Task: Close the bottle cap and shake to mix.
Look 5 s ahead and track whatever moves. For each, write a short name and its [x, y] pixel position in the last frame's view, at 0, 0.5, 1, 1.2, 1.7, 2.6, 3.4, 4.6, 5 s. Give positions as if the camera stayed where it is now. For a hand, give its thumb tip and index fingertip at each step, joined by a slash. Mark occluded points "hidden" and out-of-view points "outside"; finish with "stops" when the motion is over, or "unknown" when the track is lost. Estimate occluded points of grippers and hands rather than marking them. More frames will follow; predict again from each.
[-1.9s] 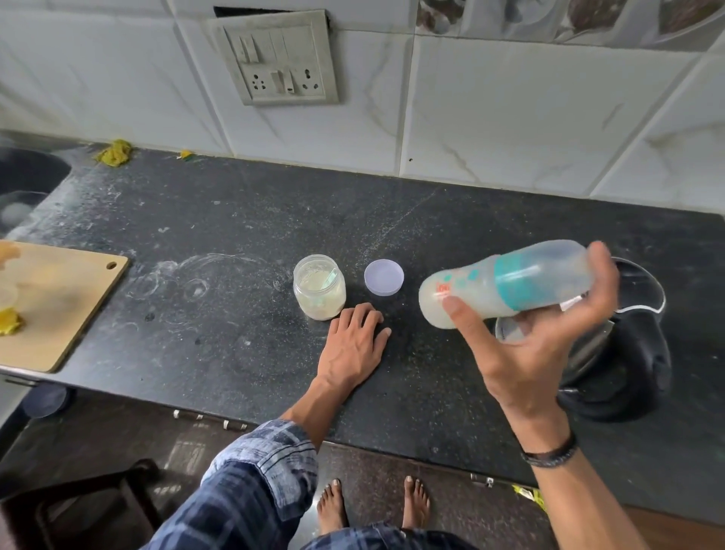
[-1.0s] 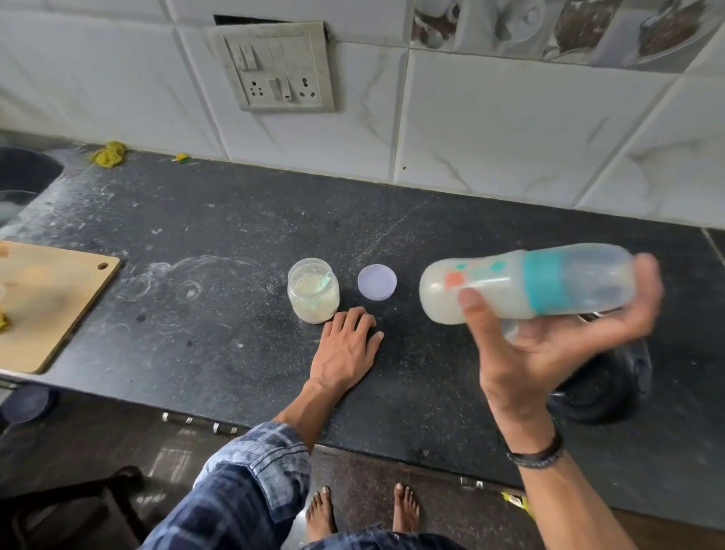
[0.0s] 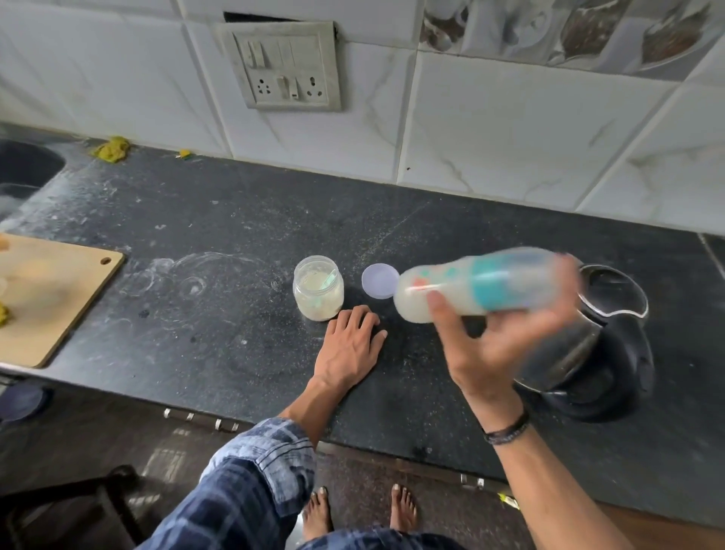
baby bottle with teal collar: [478, 285] [519, 294] [461, 285] [490, 283] [496, 278] [456, 286] [497, 271] [522, 268] [448, 274]
right hand: [433, 290]/[532, 255] [457, 295]/[586, 261] [426, 294]/[524, 246] [445, 286]/[545, 241] [450, 288]/[577, 239] [422, 294]/[514, 244] [443, 279]/[568, 236] [467, 273]/[592, 240] [425, 284]/[513, 234]

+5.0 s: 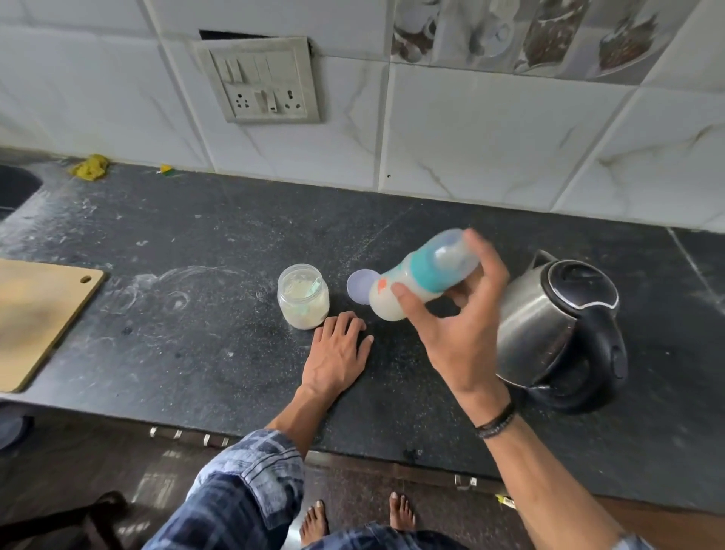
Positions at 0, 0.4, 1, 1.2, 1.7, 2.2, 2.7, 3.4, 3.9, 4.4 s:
baby bottle with teal collar: [424, 274] [450, 301] [413, 337] [413, 335] [487, 283] [468, 282] [460, 273] [472, 260] [517, 262] [561, 267]
right hand: [402, 286]/[482, 233] [418, 313]/[504, 268] [396, 350]/[419, 309] [388, 357]/[429, 304] [438, 294]/[546, 254] [434, 286]/[524, 243] [433, 275]/[524, 232] [442, 264]/[543, 214] [467, 257]/[596, 229] [503, 264]/[649, 246]

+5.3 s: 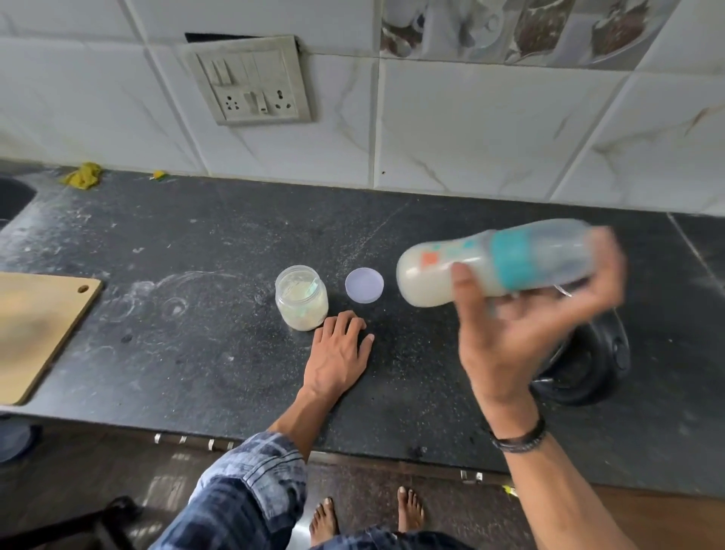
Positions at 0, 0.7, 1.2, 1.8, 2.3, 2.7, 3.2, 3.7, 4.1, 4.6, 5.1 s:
baby bottle with teal collar: [495, 262] [545, 268] [456, 273] [455, 268] [499, 266] [454, 262] [462, 277] [404, 302] [393, 307] stops
left hand: [368, 336]/[358, 329] [367, 336]/[358, 328] [368, 336]/[359, 328] [368, 336]/[359, 327] [368, 336]/[358, 329] [368, 336]/[359, 328] [367, 336]/[357, 328] [368, 336]/[359, 327] [368, 335]/[359, 327] [370, 336]/[359, 328] [350, 350]/[345, 353]
right hand: [457, 261]/[574, 222] [476, 269]/[601, 244] [429, 278]/[533, 232] [427, 274]/[515, 226] [449, 264]/[556, 235] [430, 273]/[526, 227] [438, 281]/[524, 247] [388, 313]/[414, 267] [380, 322]/[397, 277] [390, 343]/[417, 309] [385, 374]/[385, 360]

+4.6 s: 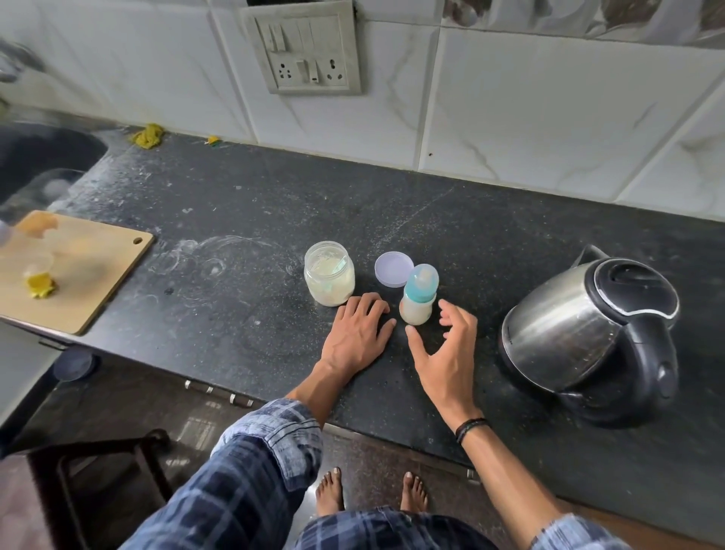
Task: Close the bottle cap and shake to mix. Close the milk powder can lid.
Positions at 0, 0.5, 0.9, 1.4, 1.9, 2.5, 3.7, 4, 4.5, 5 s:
round lavender jar lid: [393, 269] [393, 269] [393, 269] [389, 270] [365, 319] [357, 320] [326, 254] stops
left hand: [392, 321]/[382, 311] [370, 331]/[364, 333] [323, 306]/[320, 311] [293, 298]/[291, 304] [320, 299]/[298, 265] [334, 284]/[315, 247] [334, 289]/[323, 248] stops
right hand: [411, 330]/[443, 300] [401, 360]/[403, 346] [365, 310]/[378, 287] [363, 291]/[377, 284] [354, 336]/[362, 326] [340, 332]/[355, 295] [311, 277]/[327, 261] [314, 282]/[329, 253] [317, 285]/[336, 238] [316, 272]/[323, 237]

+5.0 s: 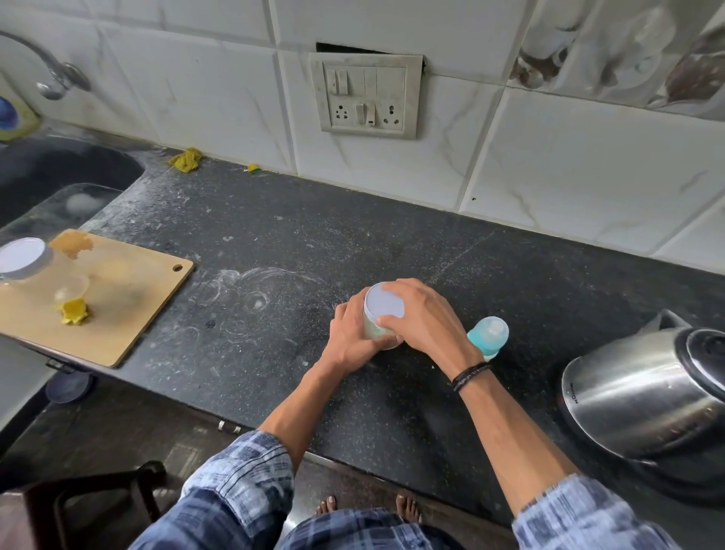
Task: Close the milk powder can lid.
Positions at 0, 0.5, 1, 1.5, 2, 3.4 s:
right hand: [380, 318]/[385, 281] [373, 312]/[389, 279] [364, 303]/[393, 272] [365, 314]/[382, 282] [361, 313]/[387, 275] [365, 317]/[381, 280]

